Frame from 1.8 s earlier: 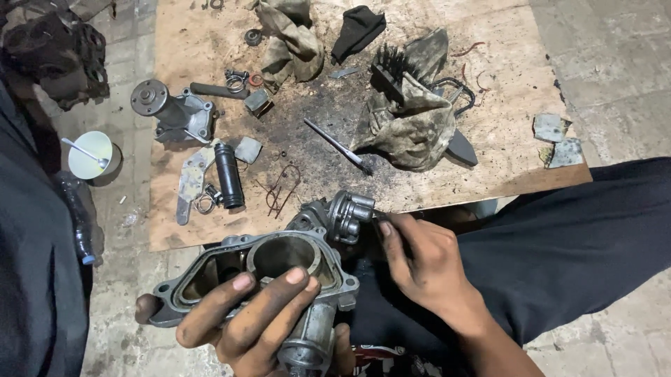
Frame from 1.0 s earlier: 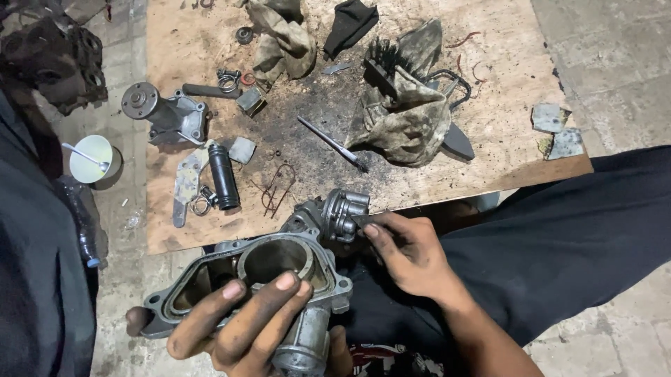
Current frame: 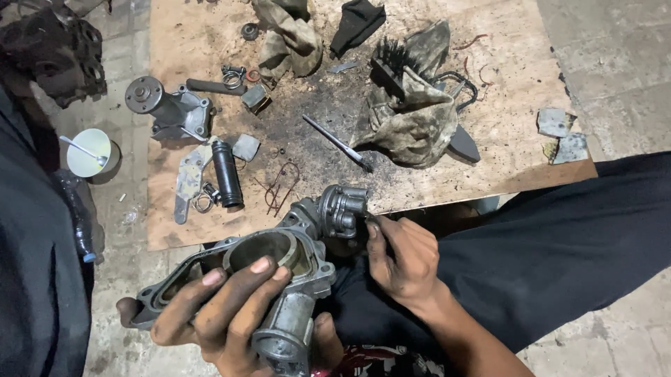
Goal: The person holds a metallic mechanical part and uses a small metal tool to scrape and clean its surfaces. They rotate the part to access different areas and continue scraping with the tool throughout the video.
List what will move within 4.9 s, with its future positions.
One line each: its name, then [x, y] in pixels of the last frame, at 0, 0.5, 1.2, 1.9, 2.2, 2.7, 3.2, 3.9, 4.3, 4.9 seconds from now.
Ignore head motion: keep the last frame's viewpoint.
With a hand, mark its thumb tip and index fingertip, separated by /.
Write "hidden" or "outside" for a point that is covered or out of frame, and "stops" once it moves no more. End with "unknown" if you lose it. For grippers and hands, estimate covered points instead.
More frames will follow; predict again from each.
cast metal engine housing with attached pump: [270, 272] [269, 274] [271, 273] [290, 276] [292, 273] [295, 276] [294, 280] [276, 295] [266, 270] [301, 233]
small flat metal scraper blade: [366, 216] [360, 214] [360, 212] [361, 214] [366, 215] [367, 214] [368, 217] [349, 237] [339, 251] [362, 195]
left hand: [329, 307]/[286, 277] [327, 306]/[284, 275] [337, 302]/[293, 273] [356, 315]/[322, 283] [357, 316]/[330, 285] [343, 303]/[334, 293] [304, 301]/[328, 300] [303, 347]/[288, 319] [244, 332]/[219, 298] [312, 279]/[243, 242]
right hand: [372, 225]/[372, 218] [363, 223]/[367, 216] [366, 222]/[369, 216] [377, 225]/[372, 226] [375, 230]/[379, 226] [380, 231]/[385, 229] [378, 233]/[385, 233] [357, 254]/[360, 235] [344, 268]/[344, 251] [361, 205]/[367, 198]

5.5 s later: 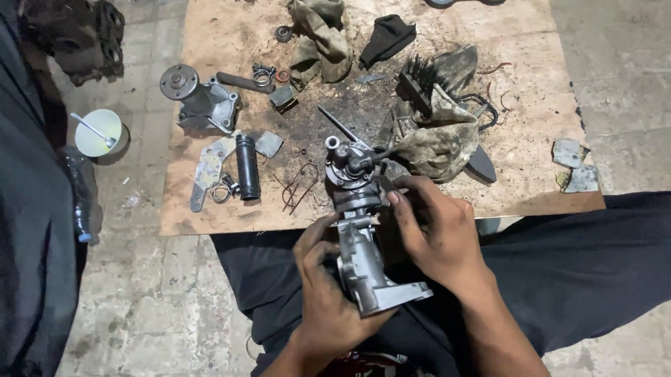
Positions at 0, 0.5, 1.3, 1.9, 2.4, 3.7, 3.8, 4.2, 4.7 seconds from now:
cast metal engine housing with attached pump: [360, 230] [371, 227] [375, 223] [376, 223] [376, 225] stops
small flat metal scraper blade: [385, 184] [383, 184] [379, 179] [378, 181] [382, 180] [379, 179] [380, 180] [369, 182] [371, 182]
left hand: [404, 294]/[336, 242] [394, 270]/[358, 214] [386, 276]/[363, 211] [396, 270]/[365, 211] [393, 271]/[365, 211] [392, 275]/[369, 212] [396, 270]/[369, 212] stops
right hand: [394, 199]/[396, 184] [395, 196]/[394, 189] [390, 193]/[394, 196] [390, 192]/[394, 198] [393, 192]/[394, 192] [390, 192]/[390, 193] [391, 192]/[395, 196] [382, 198]/[380, 191] [387, 199]/[382, 190]

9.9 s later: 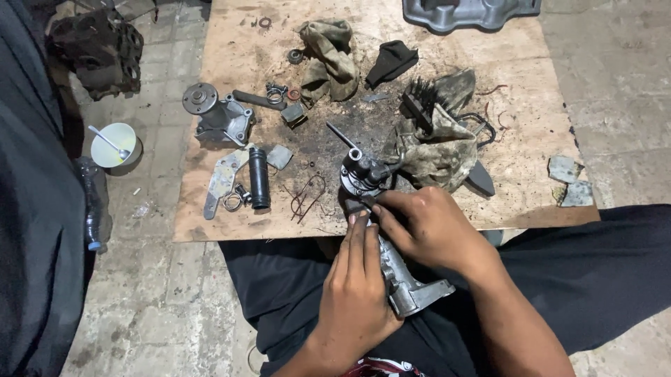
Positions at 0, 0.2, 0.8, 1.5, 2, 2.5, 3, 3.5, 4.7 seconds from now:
cast metal engine housing with attached pump: [384, 242] [384, 241] [382, 241] [380, 241] [381, 240] [380, 240] [380, 240] [381, 240] [368, 240]
small flat metal scraper blade: [369, 202] [379, 191] [390, 177] [388, 179] [387, 181] [391, 176] [396, 176] [417, 164] [396, 163]
left hand: [406, 287]/[374, 226] [408, 288]/[374, 227] [407, 284]/[373, 227] [404, 285]/[372, 226] [406, 287]/[372, 226] [404, 285]/[372, 227] [405, 288]/[370, 225] [403, 284]/[371, 225] [391, 286]/[357, 221]
right hand: [383, 213]/[379, 208] [393, 202]/[391, 199] [401, 188]/[399, 179] [400, 190]/[393, 184] [398, 191]/[394, 185] [402, 189]/[399, 185] [405, 189]/[403, 182] [425, 173]/[423, 167] [400, 174]/[398, 167]

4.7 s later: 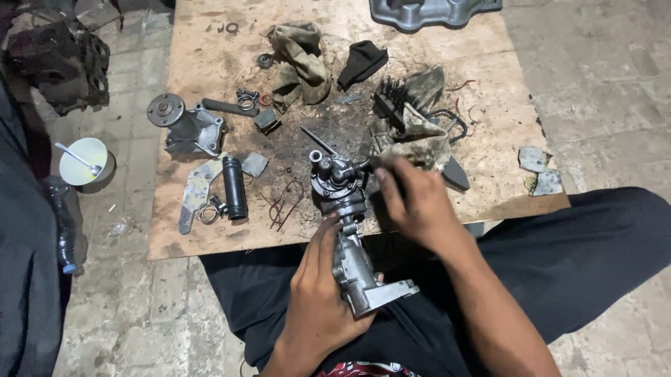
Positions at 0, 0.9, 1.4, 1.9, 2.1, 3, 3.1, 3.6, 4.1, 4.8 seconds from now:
cast metal engine housing with attached pump: [350, 241] [342, 253] [343, 252] [340, 253] [341, 252] [351, 254] [351, 255] [353, 247] [360, 244] [369, 246]
small flat metal scraper blade: [375, 163] [379, 164] [380, 161] [376, 165] [380, 162] [372, 188] [363, 188] [367, 193] [372, 189] [376, 185]
left hand: [375, 286]/[338, 223] [363, 311]/[330, 240] [363, 310]/[330, 235] [363, 311]/[328, 237] [366, 313]/[330, 237] [363, 317]/[341, 237] [371, 311]/[342, 234] [376, 299]/[345, 227] [389, 294]/[353, 228] [394, 296]/[356, 231]
right hand: [380, 173]/[377, 167] [389, 174]/[388, 168] [384, 169]/[384, 170] [381, 177]/[381, 173] [384, 167]/[380, 164] [380, 197]/[382, 195] [375, 200]/[374, 197] [374, 204]/[380, 207] [379, 200]/[379, 197] [387, 194]/[385, 194]

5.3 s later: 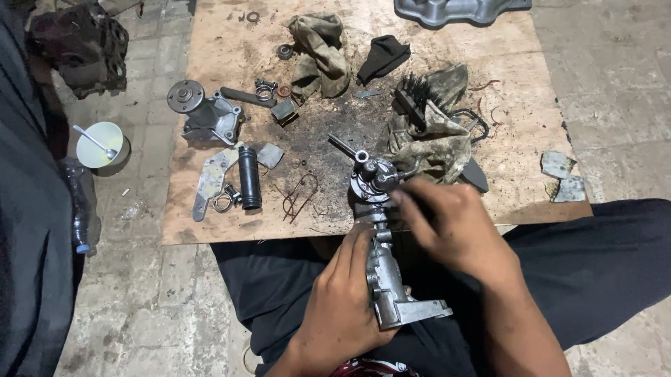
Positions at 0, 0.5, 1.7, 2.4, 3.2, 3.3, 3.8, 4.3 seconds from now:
cast metal engine housing with attached pump: [382, 243] [381, 245] [382, 244] [380, 246] [357, 240] [356, 240] [363, 249] [360, 243]
small flat metal scraper blade: [392, 187] [407, 176] [397, 194] [409, 194] [408, 189] [407, 190] [408, 199] [400, 188]
left hand: [407, 296]/[370, 227] [403, 298]/[369, 230] [404, 301]/[372, 229] [406, 297]/[372, 230] [362, 293]/[351, 227] [362, 294]/[349, 227] [371, 299]/[358, 240] [369, 296]/[351, 229]
right hand: [398, 201]/[397, 200] [417, 183]/[425, 192] [405, 208]/[404, 204] [417, 208]/[415, 202] [419, 201]/[419, 204] [418, 201]/[418, 204] [416, 210]/[413, 211] [413, 198]/[414, 193]

